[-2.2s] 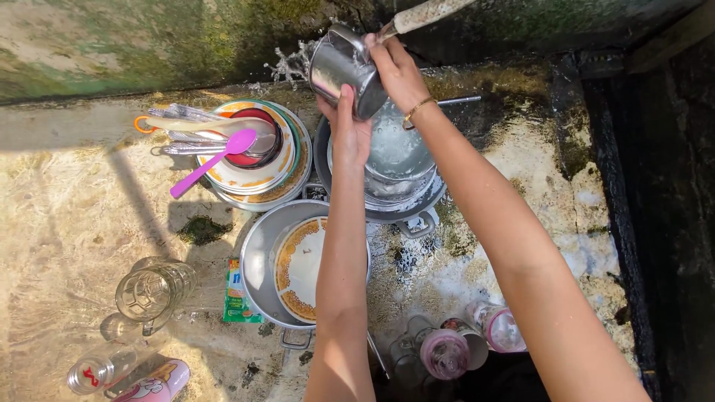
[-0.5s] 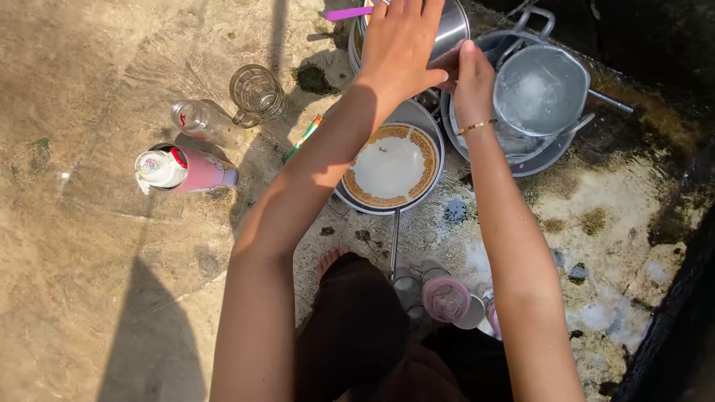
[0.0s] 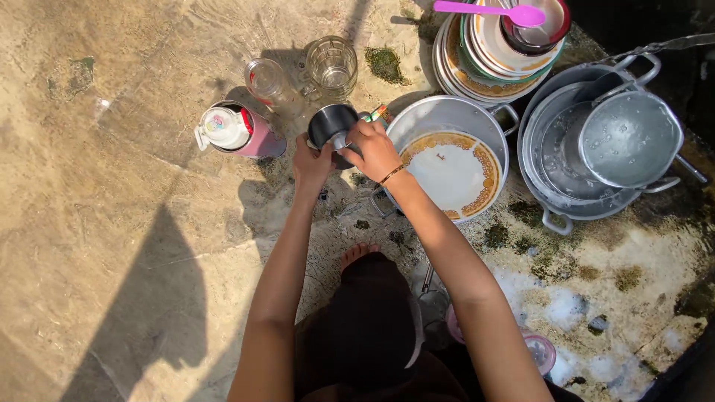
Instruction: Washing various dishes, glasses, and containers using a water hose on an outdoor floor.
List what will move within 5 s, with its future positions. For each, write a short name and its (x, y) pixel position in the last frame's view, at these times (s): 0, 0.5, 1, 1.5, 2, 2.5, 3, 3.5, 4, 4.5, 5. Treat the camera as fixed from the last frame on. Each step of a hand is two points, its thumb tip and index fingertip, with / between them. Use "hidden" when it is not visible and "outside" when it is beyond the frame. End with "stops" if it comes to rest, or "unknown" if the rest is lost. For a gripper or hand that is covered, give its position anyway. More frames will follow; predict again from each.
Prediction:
stainless steel mug: (334, 132) (304, 133) (312, 134) stops
pink-rimmed patterned plastic cup: (536, 353) (536, 353) (536, 353) (536, 353) (524, 338) (602, 296) outside outside outside outside outside
pink domed lid: (455, 324) (455, 324) (455, 324) (455, 324) (467, 324) (491, 320) (620, 68) (696, 46) (700, 71) (673, 42) outside
left hand: (330, 142)/(310, 133) (300, 151)/(288, 150) (367, 143)/(367, 142) (472, 283)/(481, 274) (436, 322)/(492, 322) (457, 326)/(503, 316) (608, 27)/(623, 54) (683, 2)/(700, 24) outside/(684, 56) (697, 32)/(667, 15) (692, 94)/outside
right hand: (344, 151)/(350, 141) (325, 162)/(311, 142) (400, 154)/(393, 140) (517, 269)/(511, 256) (521, 327)/(512, 311) (590, 290)/(585, 278) (699, 106)/outside outside outside outside outside

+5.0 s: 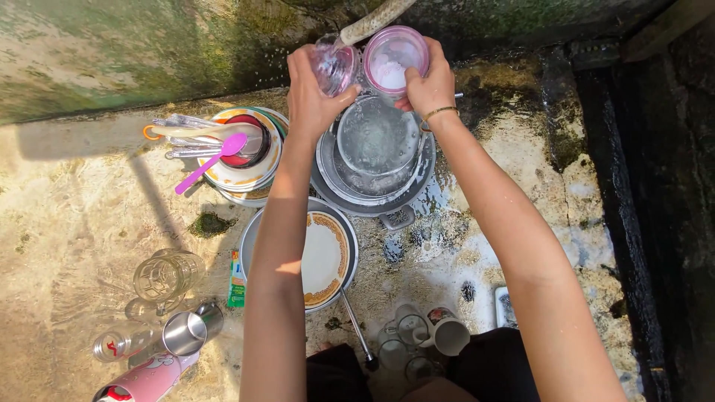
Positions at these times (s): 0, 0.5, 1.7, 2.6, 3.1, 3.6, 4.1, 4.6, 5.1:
pink-rimmed patterned plastic cup: (395, 63) (387, 63) (329, 77) (321, 98) (322, 87) (332, 71) (322, 77) (322, 81) (335, 80)
pink domed lid: (333, 67) (330, 78) (288, 126) (269, 119) (252, 116) (288, 117) (271, 112) (279, 111) (288, 117)
left hand: (357, 94)/(317, 44) (309, 62)/(309, 53) (291, 134)/(309, 111) (280, 126)/(295, 110) (270, 120)/(287, 95) (307, 118)/(319, 100) (283, 115)/(288, 88) (295, 117)/(304, 96) (306, 125)/(319, 111)
right hand: (412, 70)/(418, 37) (404, 71)/(409, 36) (361, 60)/(358, 46) (333, 70)/(344, 70) (336, 54)/(347, 53) (313, 106)/(330, 98) (311, 84)/(310, 92) (311, 69)/(326, 75) (329, 119)/(341, 114)

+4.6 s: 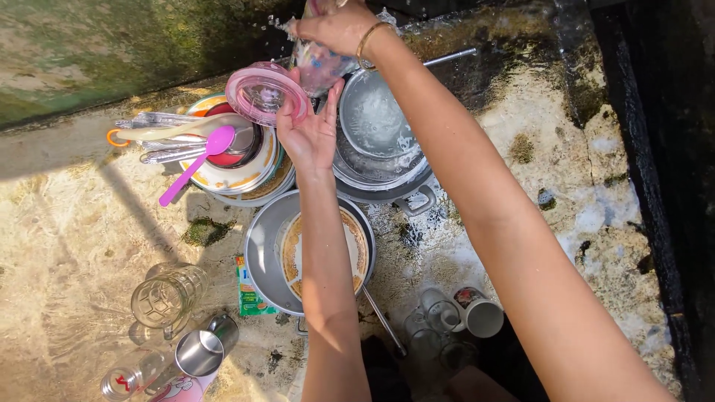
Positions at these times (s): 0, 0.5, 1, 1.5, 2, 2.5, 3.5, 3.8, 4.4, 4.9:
pink-rimmed patterned plastic cup: (322, 54) (334, 50) (336, 47) (325, 56) (363, 53) (423, 24) (338, 30) (318, 38) (332, 83) (342, 64)
pink domed lid: (266, 95) (277, 100) (284, 100) (264, 102) (287, 73) (349, 45) (293, 63) (266, 71) (261, 54) (323, 27)
left hand: (287, 100)/(293, 73) (299, 107)/(311, 90) (299, 112)/(311, 95) (281, 110)/(293, 92) (274, 79)/(252, 63) (338, 44)/(334, 28) (288, 46)/(279, 33) (251, 49)/(248, 52) (278, 44)/(248, 36) (344, 55)/outside
right hand: (298, 38)/(316, 44) (325, 99)/(337, 90) (304, 73)/(325, 72) (317, 28)/(335, 23) (405, 6)/(395, 41) (422, 7)/(434, 24) (337, 62)/(305, 38) (333, 70)/(312, 50) (333, 54)/(314, 33) (354, 46)/(351, 49)

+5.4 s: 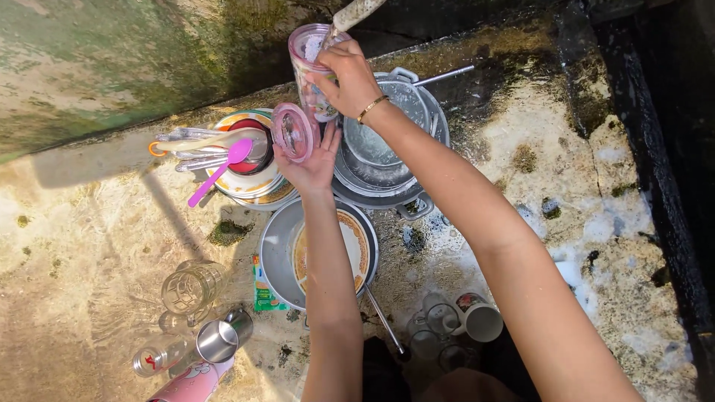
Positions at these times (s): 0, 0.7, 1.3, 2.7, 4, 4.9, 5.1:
pink-rimmed patterned plastic cup: (317, 71) (336, 74) (340, 66) (358, 86) (331, 49) (351, 130) (361, 137)
pink domed lid: (294, 132) (299, 135) (305, 117) (329, 84) (262, 71) (298, 90) (308, 98)
left hand: (273, 140)/(293, 114) (281, 132)/(298, 106) (281, 122)/(307, 103) (360, 109)/(305, 57) (279, 74)/(235, 69) (315, 86)/(273, 72) (321, 95)/(283, 80)
right hand: (311, 79)/(317, 64) (309, 108)/(329, 107) (311, 84)/(332, 69) (357, 123)/(356, 110) (355, 18)/(331, 39) (342, 87)/(330, 119) (354, 95)/(335, 121)

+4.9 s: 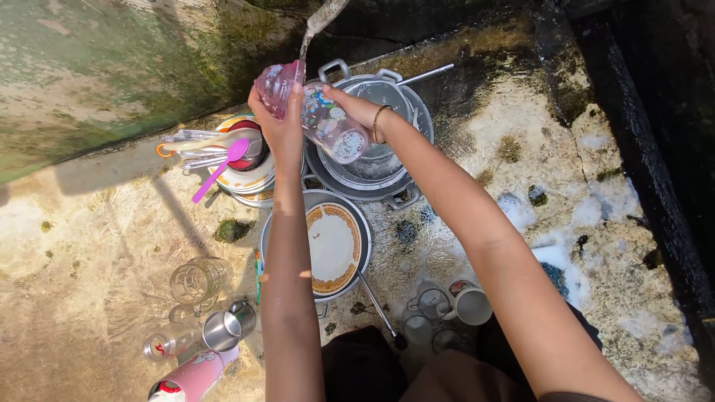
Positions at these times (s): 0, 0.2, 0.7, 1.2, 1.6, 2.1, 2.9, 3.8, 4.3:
pink-rimmed patterned plastic cup: (333, 125) (341, 129) (363, 146) (368, 146) (316, 174) (262, 318) (260, 363) (244, 355) (244, 355)
pink domed lid: (279, 88) (289, 95) (326, 123) (354, 134) (299, 178) (234, 344) (236, 376) (231, 367) (231, 367)
left hand: (297, 86)/(260, 76) (303, 94)/(270, 83) (337, 129)/(309, 105) (376, 158)/(325, 101) (333, 210)/(273, 165) (279, 324)/(229, 334) (270, 362)/(239, 379) (403, 311)/(404, 296) (413, 322)/(409, 306)
right hand: (323, 87)/(316, 117) (334, 93)/(320, 119) (359, 166)/(367, 114) (366, 173)/(373, 105) (327, 210)/(319, 141) (279, 329)/(238, 295) (263, 365)/(239, 341) (444, 291)/(441, 288) (439, 331)/(437, 323)

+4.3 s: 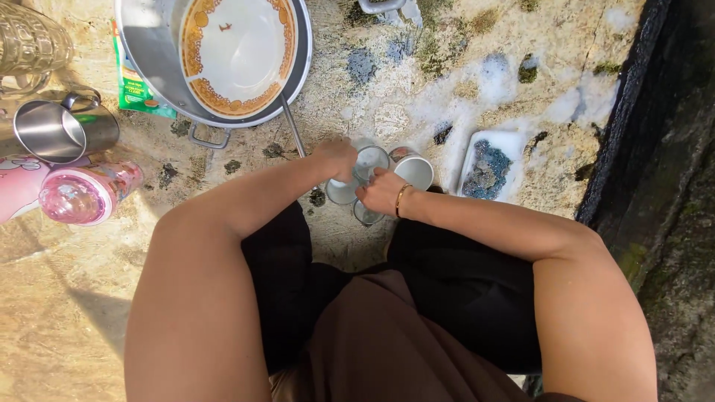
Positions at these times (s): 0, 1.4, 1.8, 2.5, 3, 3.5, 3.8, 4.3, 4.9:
pair of small glass mugs: (355, 175) (355, 64) (347, 37) outside outside outside outside outside outside
small glass mug: (370, 209) (403, 96) (407, 89) stops
left hand: (344, 188)/(342, 170) (352, 64)/(345, 74) (327, 45)/(334, 60) outside outside outside outside outside outside
right hand: (370, 202)/(370, 194) (382, 77)/(378, 64) (409, 39)/(408, 30) outside outside outside outside outside outside

